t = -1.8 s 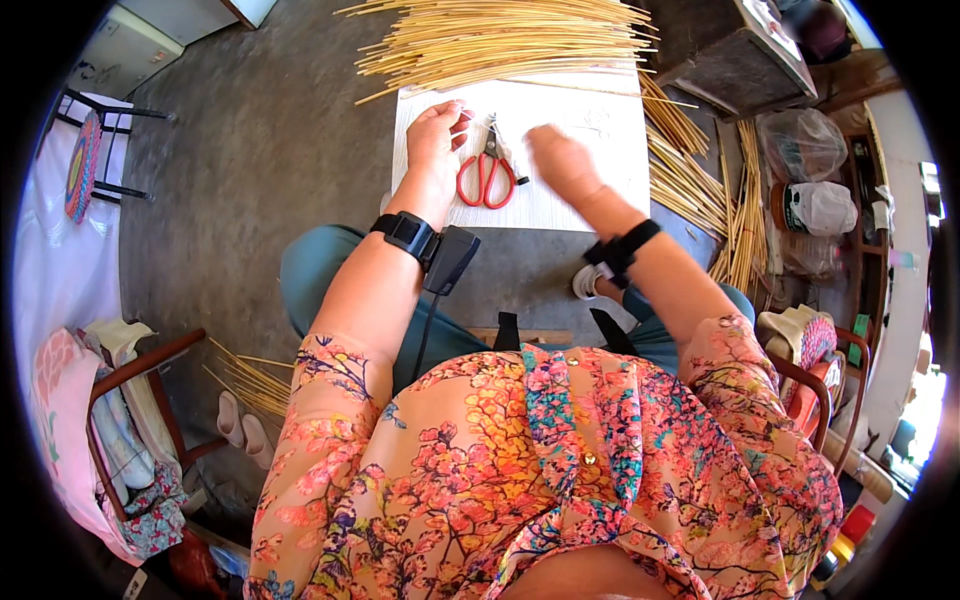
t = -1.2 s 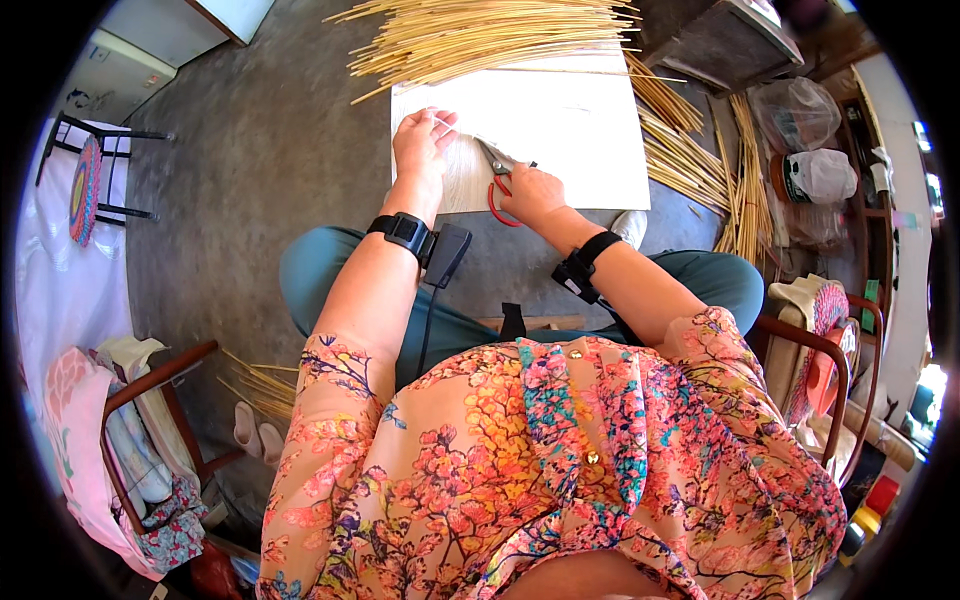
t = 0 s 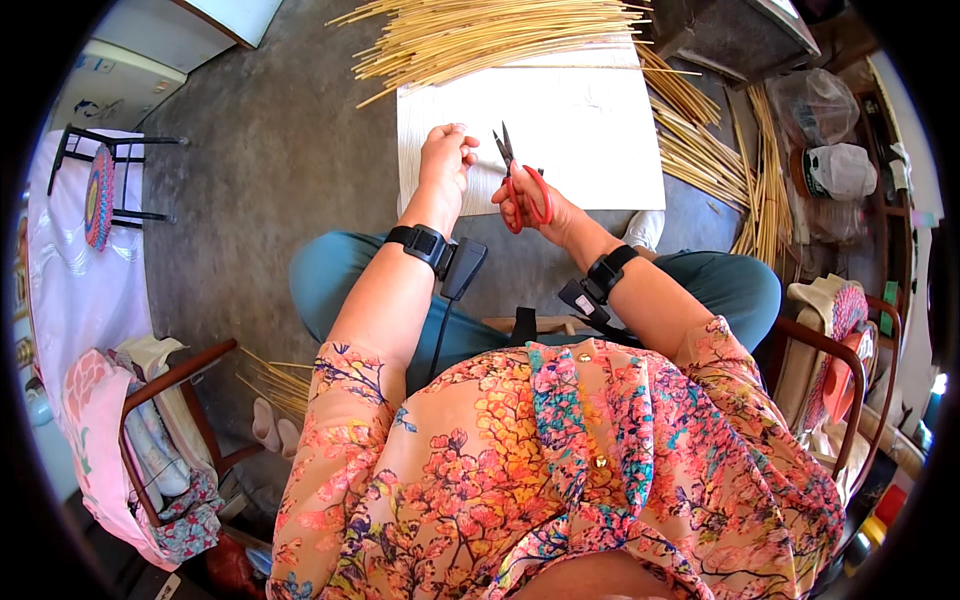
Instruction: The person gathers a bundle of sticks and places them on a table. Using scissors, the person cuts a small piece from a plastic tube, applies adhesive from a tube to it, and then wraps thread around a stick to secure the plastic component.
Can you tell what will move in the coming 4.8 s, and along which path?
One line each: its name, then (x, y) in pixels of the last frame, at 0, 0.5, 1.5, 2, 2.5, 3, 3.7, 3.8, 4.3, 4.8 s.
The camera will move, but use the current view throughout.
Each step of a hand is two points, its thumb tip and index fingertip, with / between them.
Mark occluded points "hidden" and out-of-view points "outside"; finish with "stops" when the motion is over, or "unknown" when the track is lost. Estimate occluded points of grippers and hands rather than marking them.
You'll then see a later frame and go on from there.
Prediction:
red-handled scissors: (516, 180) (530, 160) (597, 155) (653, 197) stops
white thread with needle: (480, 153) (507, 148) (551, 130) (586, 118) (654, 166) (660, 179) (687, 158) (690, 159) (687, 162) (675, 191)
left hand: (464, 127)/(464, 125) (511, 143)/(512, 142) (496, 124)/(499, 115) (582, 113)/(588, 80) (660, 178)/(661, 128) (617, 155)/(615, 119) (634, 188)/(637, 131) (664, 203)/(668, 141) (662, 178)/(662, 170) (663, 201)/(656, 204)
right hand: (514, 159)/(500, 203) (536, 136)/(507, 182) (600, 166)/(613, 158) (606, 132)/(597, 125) (667, 159)/(659, 161) (692, 157)/(686, 164) (734, 135)/(718, 134) (735, 128)/(718, 128) (746, 124)/(732, 123) (724, 118)/(713, 122)

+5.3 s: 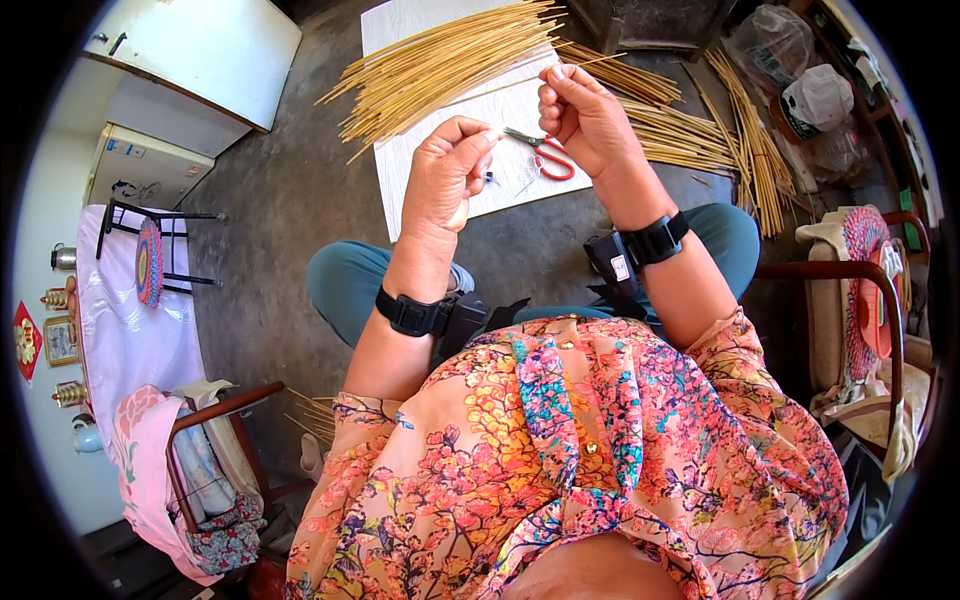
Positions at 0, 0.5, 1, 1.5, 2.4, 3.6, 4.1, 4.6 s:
white thread with needle: (518, 168) (516, 169) (509, 176) (513, 192) (522, 183) (519, 178) (511, 185) (520, 165)
left hand: (491, 134)/(494, 135) (453, 113)/(456, 110) (475, 119)/(479, 129) (497, 132)/(498, 144) (502, 141)/(505, 145) (487, 133)/(489, 139) (496, 138)/(496, 147) (464, 116)/(472, 113)
right hand: (556, 73)/(549, 80) (509, 113)/(508, 115) (495, 134)/(493, 120) (513, 136)/(518, 128) (515, 137)/(513, 136) (509, 136)/(498, 115) (520, 137)/(519, 136) (540, 98)/(533, 92)

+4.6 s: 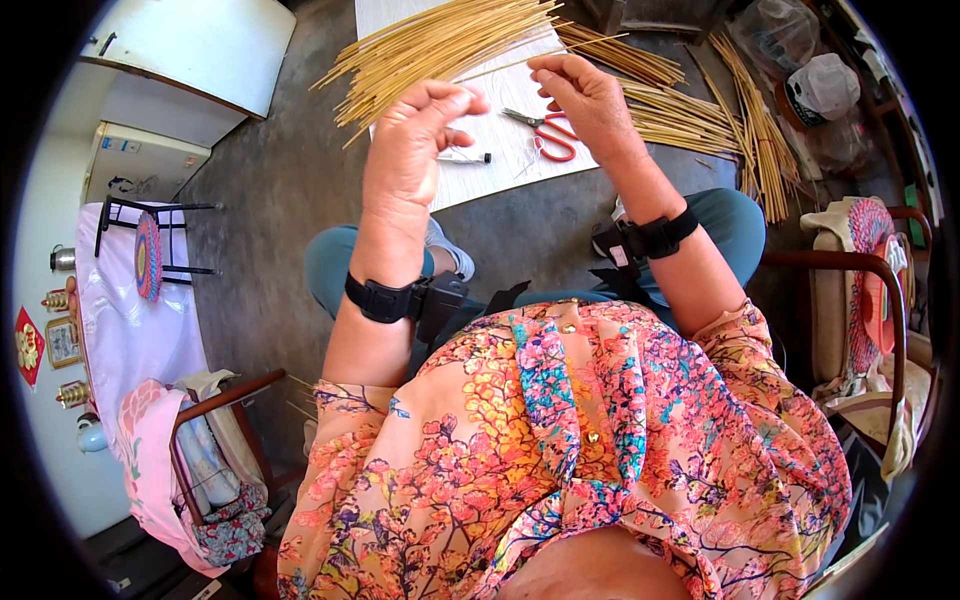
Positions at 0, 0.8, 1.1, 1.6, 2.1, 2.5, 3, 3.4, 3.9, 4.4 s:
white thread with needle: (521, 147) (384, 175) (382, 177) (355, 172) (389, 149) (354, 168) (374, 261) (404, 263) (423, 273) (441, 251)
left hand: (460, 97)/(469, 93) (291, 140)/(300, 131) (289, 145)/(299, 135) (206, 178)/(212, 168) (187, 227)/(186, 218) (202, 237)/(201, 237) (285, 200)/(290, 202) (391, 191)/(399, 194) (430, 206)/(428, 213) (461, 184)/(460, 187)
right hand: (542, 77)/(535, 71) (519, 175)/(530, 168) (508, 173)/(514, 166) (561, 156)/(559, 151) (696, 127)/(695, 124) (717, 125)/(719, 128) (616, 174)/(619, 169) (436, 199)/(397, 160) (458, 197)/(459, 189) (472, 153)/(470, 167)

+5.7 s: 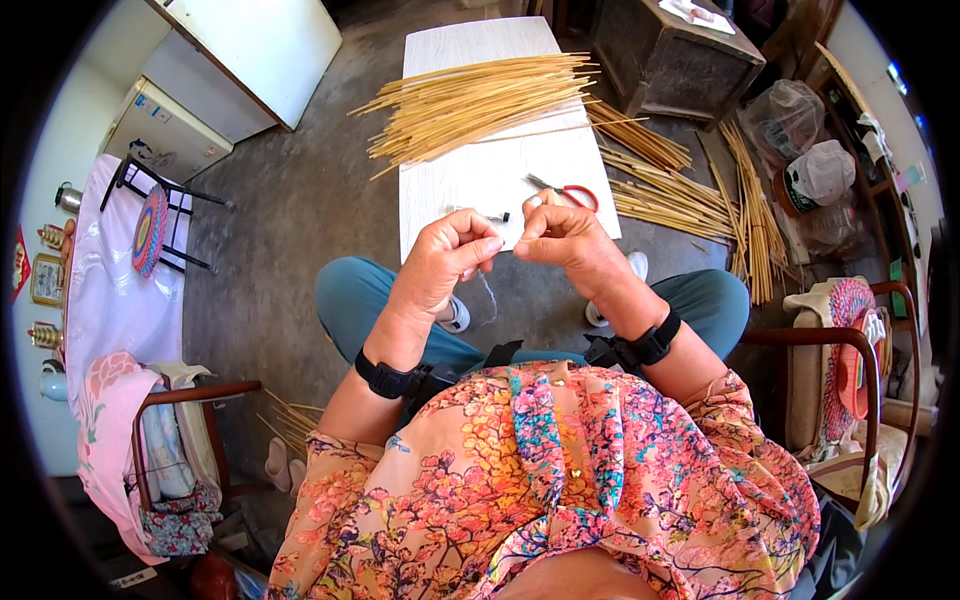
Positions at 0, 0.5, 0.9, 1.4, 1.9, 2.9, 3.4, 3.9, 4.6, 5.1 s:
white thread with needle: (487, 288) (492, 290) (487, 291) (481, 286) (492, 285) (490, 291) (481, 288) (488, 286) (487, 175) (527, 182)
left hand: (497, 240)/(497, 242) (506, 238)/(506, 241) (505, 235)/(505, 238) (497, 227)/(497, 217) (499, 224)/(501, 228) (502, 237)/(496, 240) (484, 224)/(484, 225) (496, 230)/(497, 230) (249, 173)/(260, 169) (266, 204)/(273, 202)
right hand: (518, 253)/(531, 250) (524, 246)/(544, 239) (529, 235)/(541, 224) (528, 225)/(532, 197) (527, 229)/(530, 188) (522, 227)/(524, 222) (519, 222)/(510, 209) (515, 227)/(521, 224) (668, 206)/(664, 216) (752, 202)/(747, 205)

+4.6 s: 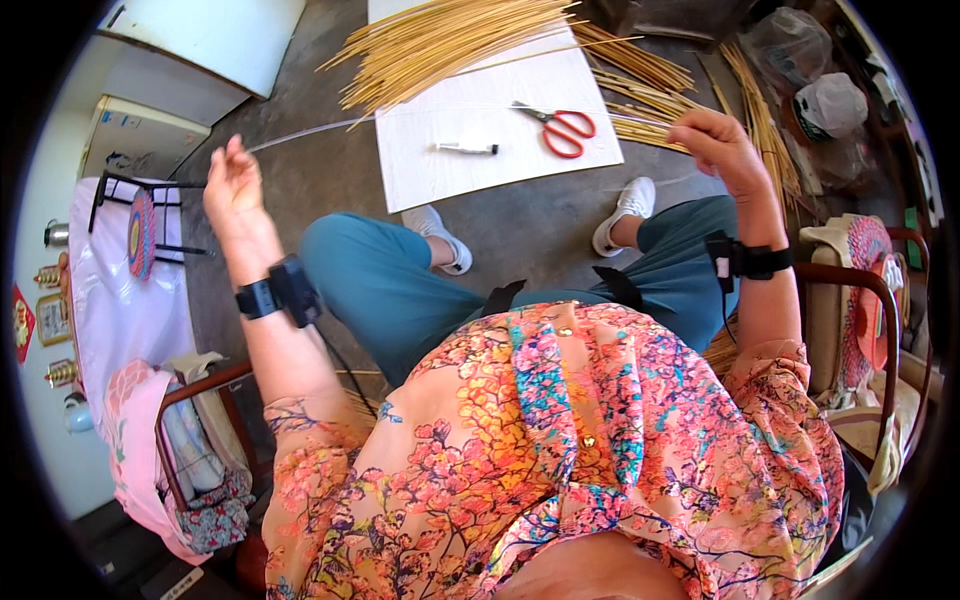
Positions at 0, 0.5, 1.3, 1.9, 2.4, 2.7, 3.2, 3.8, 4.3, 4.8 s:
red-handled scissors: (558, 129) (558, 129) (558, 129) (568, 131) (569, 115) (564, 96) (661, 84) (817, 158) (811, 252) (844, 348)
white thread with needle: (465, 105) (514, 109) hidden hidden hidden hidden hidden hidden hidden (771, 318)
small white tube with black cap: (466, 147) (466, 147) (528, 111) (660, 120) (673, 85) (645, 55) (817, 115) (873, 270) (879, 367) (831, 398)
left hand: (215, 151)/(226, 144) (243, 177)/(251, 173) (463, 159)/(472, 136) (529, 141)/(550, 126) (566, 138)/(567, 122) (533, 114)/(535, 93) (601, 94)/(606, 57) (752, 128)/(775, 129) (743, 240)/(782, 237) (632, 112)/(651, 80)
right hand: (677, 128)/(673, 139) (768, 128)/(764, 131) (783, 98)/(770, 101) (661, 77)/(664, 86) (654, 84)/(651, 97) (644, 98)/(644, 103) (639, 84)/(646, 94) (771, 131)/(765, 140) (768, 230)/(762, 236) (841, 374)/(837, 378)

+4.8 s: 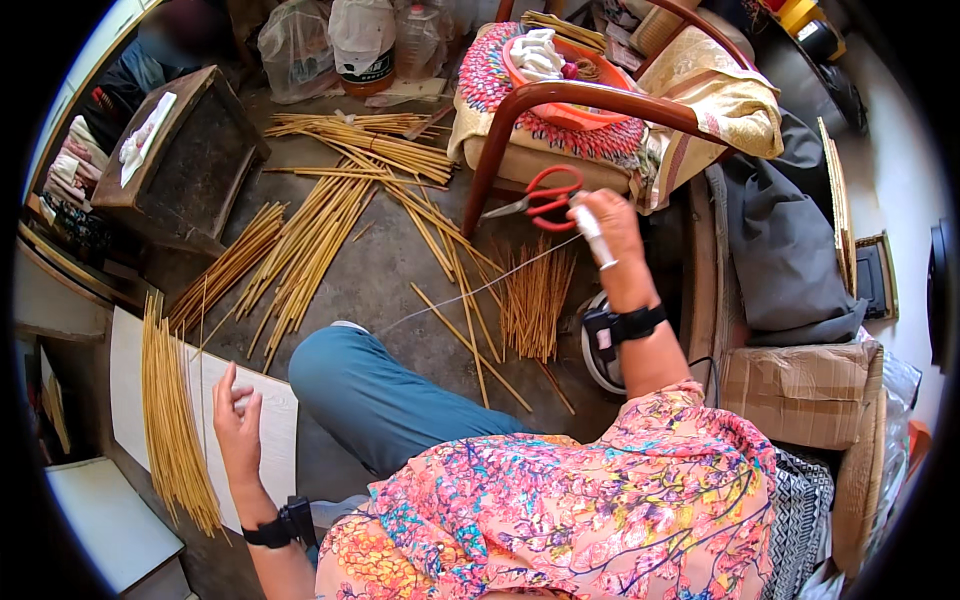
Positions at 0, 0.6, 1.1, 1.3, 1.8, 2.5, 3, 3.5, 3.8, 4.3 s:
red-handled scissors: (543, 199) (460, 263) (402, 111) outside (571, 60) hidden hidden hidden hidden hidden
white thread with needle: (480, 288) (448, 239) (417, 190) (436, 182) (480, 119) (559, 23) (421, 144) (298, 309) (261, 381) (265, 379)
small white tube with black cap: (593, 235) (507, 254) (450, 93) outside (567, 51) hidden hidden hidden hidden hidden
left hand: (256, 399)/(233, 366) (274, 483)/(263, 464) (292, 509)/(283, 494) (296, 502)/(287, 488) (315, 516)/(306, 502) (314, 521)/(305, 507) (242, 483)/(216, 474) (237, 416)/(212, 408) (239, 422)/(213, 417) (213, 344)/(198, 336)
right hand: (581, 194)/(583, 201) (480, 232)/(485, 237) (431, 58)/(436, 64) outside (582, 51)/(584, 55) outside unknown

